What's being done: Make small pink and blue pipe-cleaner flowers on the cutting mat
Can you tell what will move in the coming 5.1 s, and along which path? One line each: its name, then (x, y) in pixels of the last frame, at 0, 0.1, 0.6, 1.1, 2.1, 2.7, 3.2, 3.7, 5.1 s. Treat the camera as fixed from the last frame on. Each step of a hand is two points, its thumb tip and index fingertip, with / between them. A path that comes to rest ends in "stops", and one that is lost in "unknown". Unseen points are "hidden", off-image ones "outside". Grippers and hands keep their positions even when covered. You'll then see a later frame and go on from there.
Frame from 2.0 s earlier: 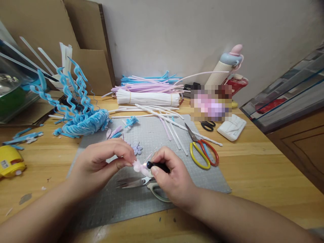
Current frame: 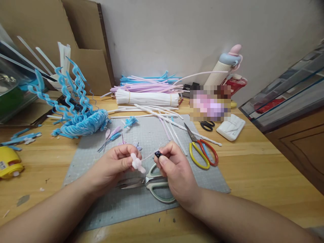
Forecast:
black lighter: (159, 155) (157, 154) (160, 164) (160, 167) (159, 169) (158, 168) (158, 164) stops
pale pink pipe-cleaner flower: (138, 163) (136, 160) (139, 166) (141, 173) (142, 172) (144, 173) (141, 165) (138, 160) (139, 161)
left hand: (138, 160)/(134, 162) (136, 156)/(132, 158) (127, 160)/(134, 164) (124, 190)/(150, 183) (124, 181)/(137, 178) (134, 164)/(137, 170) (124, 167)/(132, 171) (122, 172)/(135, 170) (121, 162)/(131, 171)
right hand: (158, 156)/(161, 158) (156, 157)/(159, 158) (162, 142)/(154, 168) (155, 150)/(155, 170) (157, 147)/(154, 174) (160, 147)/(153, 172) (158, 147)/(153, 164) (145, 169)/(157, 167) (146, 169)/(155, 166)

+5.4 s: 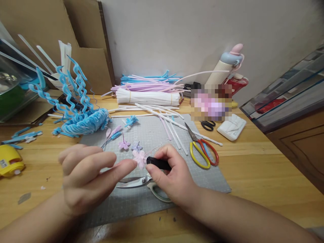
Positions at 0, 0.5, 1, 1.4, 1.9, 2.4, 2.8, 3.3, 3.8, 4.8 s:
black lighter: (158, 163) (158, 165) (157, 170) (157, 169) (169, 151) (168, 152) (166, 152) (165, 152) (173, 146) (162, 152)
pale pink pipe-cleaner flower: (140, 159) (139, 169) (140, 171) (139, 169) (125, 133) (138, 139) (136, 137) stops
blue pipe-cleaner flower: (129, 122) (129, 122) (129, 122) (129, 122) (129, 122) (129, 122) (129, 122) (132, 118) (146, 117) (150, 156)
left hand: (121, 159)/(133, 167) (141, 161)/(134, 164) (142, 168)/(136, 166) (141, 167)/(135, 165) (121, 132)/(121, 133) (136, 137)/(135, 142) (126, 115)/(129, 114) (130, 113)/(131, 114) (139, 114)/(136, 115) (136, 154)/(136, 149)
right hand: (146, 167)/(156, 163) (147, 174)/(157, 164) (148, 177)/(155, 168) (146, 176)/(155, 167) (171, 141)/(168, 149) (171, 140)/(167, 147) (169, 141)/(166, 148) (168, 141)/(164, 148) (170, 140)/(168, 143) (152, 156)/(153, 153)

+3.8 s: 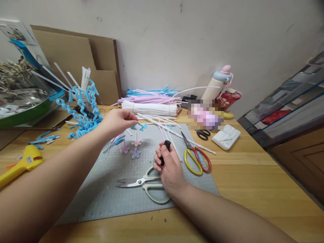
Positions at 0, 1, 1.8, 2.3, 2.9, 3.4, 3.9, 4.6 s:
black lighter: (166, 151) (156, 156) (151, 153) (150, 154) (156, 156) (160, 151) (155, 154) (148, 170)
blue pipe-cleaner flower: (143, 126) (144, 157) (138, 161) (135, 163) (134, 157) (138, 153) (130, 153) (134, 169)
left hand: (139, 123)/(137, 124) (135, 156)/(135, 152) (139, 170)/(139, 161) (137, 171)/(139, 162) (140, 164)/(138, 158) (140, 161)/(143, 163) (134, 159)/(135, 162) (133, 164)/(132, 169)
right hand: (162, 145)/(162, 148) (147, 158)/(149, 156) (141, 158)/(146, 159) (139, 159)/(144, 161) (142, 159)/(144, 160) (147, 153)/(148, 154) (158, 146)/(150, 151) (139, 175)/(146, 170)

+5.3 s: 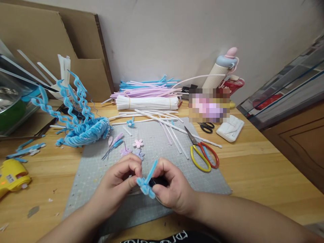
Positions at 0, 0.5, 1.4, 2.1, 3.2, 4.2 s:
blue pipe-cleaner flower: (146, 187) (145, 188) (143, 191) (144, 193) stops
right hand: (150, 192)/(157, 180) (151, 191)/(156, 181) (148, 196)/(162, 176) (152, 195)/(166, 183) (151, 195)/(165, 182) (155, 184)/(170, 182)

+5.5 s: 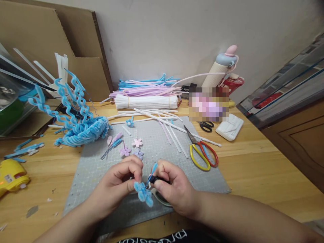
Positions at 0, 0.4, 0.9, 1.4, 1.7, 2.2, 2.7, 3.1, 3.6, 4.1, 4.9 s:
black lighter: (158, 180) (157, 180) (157, 182) (158, 172) (158, 171) (158, 171) (157, 173) (156, 175) (156, 177) (160, 174) (158, 175)
blue pipe-cleaner flower: (143, 193) (143, 193) (143, 193) (142, 193) (143, 193) (142, 192) (143, 193) (143, 193) (130, 181) (130, 184) (135, 181)
left hand: (143, 181)/(137, 189) (143, 181)/(138, 188) (143, 180)/(137, 188) (142, 180)/(137, 188) (143, 179)/(137, 187) (141, 179)/(137, 186) (142, 180)/(137, 188) (143, 180)/(138, 188) (136, 181)/(132, 182) (137, 191)/(139, 193) (138, 190)/(145, 188)
right hand: (153, 184)/(170, 182) (153, 185)/(168, 183) (152, 188)/(169, 184) (156, 175)/(169, 177) (157, 173)/(170, 177) (158, 173)/(170, 177) (155, 178)/(169, 180) (155, 177)/(169, 180) (153, 183)/(167, 182) stops

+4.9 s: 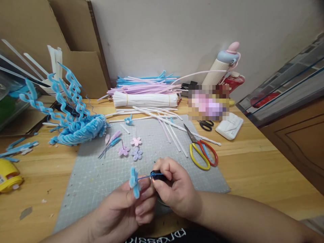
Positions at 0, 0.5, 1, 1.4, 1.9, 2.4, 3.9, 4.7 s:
black lighter: (158, 175) (156, 172) (179, 146) (180, 147) (178, 149) (180, 156) (170, 170) (166, 168)
blue pipe-cleaner flower: (134, 182) (109, 163) (144, 152) (152, 144) stops
blue pipe-cleaner flower: (129, 121) (129, 121) (129, 121) (129, 121) (129, 121) (131, 117) (148, 167) (144, 184)
left hand: (137, 192)/(144, 190) (119, 171)/(119, 173) (137, 155)/(139, 159) (150, 150)/(149, 155) (122, 121)/(125, 119) (131, 118)/(132, 118) (140, 171)/(140, 166) (136, 173)/(136, 180)
right hand: (154, 182)/(169, 182) (144, 187)/(161, 178) (172, 145)/(180, 144) (173, 148)/(182, 145) (171, 153)/(179, 148) (169, 161)/(179, 153) (152, 174)/(156, 176) (157, 183)/(155, 175)

